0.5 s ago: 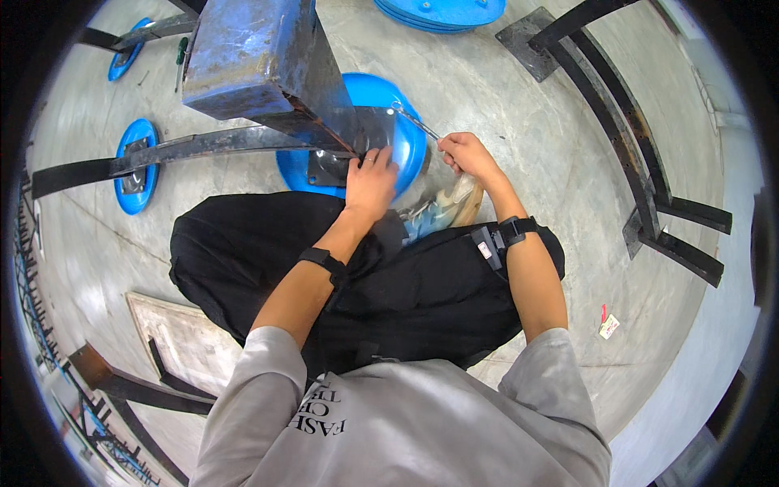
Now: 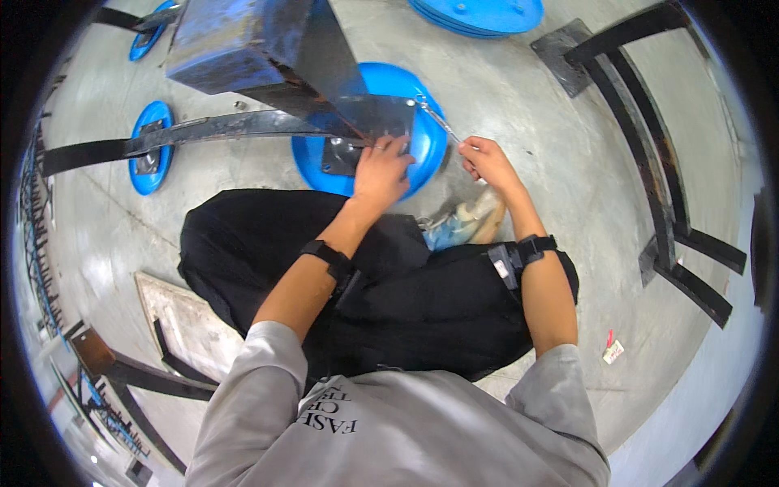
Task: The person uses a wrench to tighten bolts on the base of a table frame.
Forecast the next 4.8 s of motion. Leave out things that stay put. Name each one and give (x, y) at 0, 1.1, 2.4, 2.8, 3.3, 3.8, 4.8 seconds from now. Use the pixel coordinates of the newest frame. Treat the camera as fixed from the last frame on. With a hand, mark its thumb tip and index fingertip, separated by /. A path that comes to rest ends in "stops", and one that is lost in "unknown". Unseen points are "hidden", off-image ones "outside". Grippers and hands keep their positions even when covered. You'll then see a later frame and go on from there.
silver combination wrench: (453, 135) (452, 126) (444, 145) (429, 153) (424, 158) (463, 113) (436, 147)
left hand: (404, 180)/(412, 164) (435, 157)/(433, 118) (436, 146)/(438, 122) (438, 153)/(431, 125) (437, 154)/(422, 121) (443, 154)/(438, 118) (434, 164)/(436, 144)
right hand: (460, 148)/(460, 158) (479, 140)/(480, 150) (462, 168)/(459, 171) (442, 182)/(438, 184) (433, 184)/(429, 186) (497, 122)/(492, 120) (457, 184)/(451, 189)

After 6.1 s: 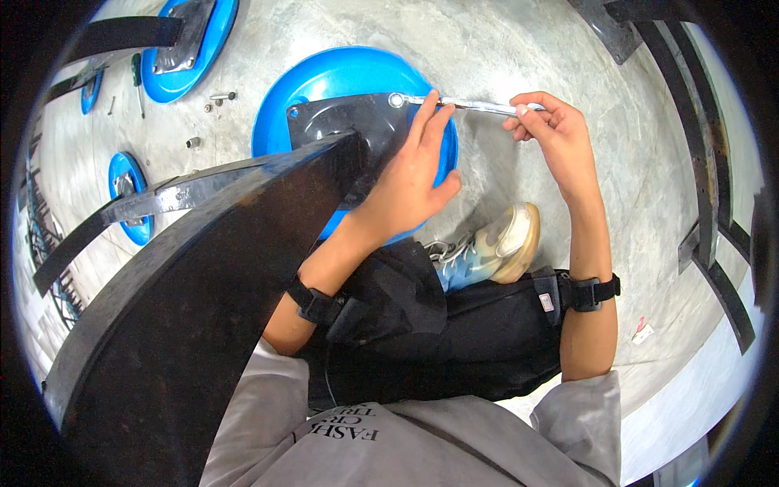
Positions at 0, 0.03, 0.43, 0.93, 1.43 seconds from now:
right hand: (521, 110)/(510, 107) (521, 110)/(510, 107) (526, 95)/(514, 89) (533, 92)/(514, 90) (528, 100)/(512, 100)

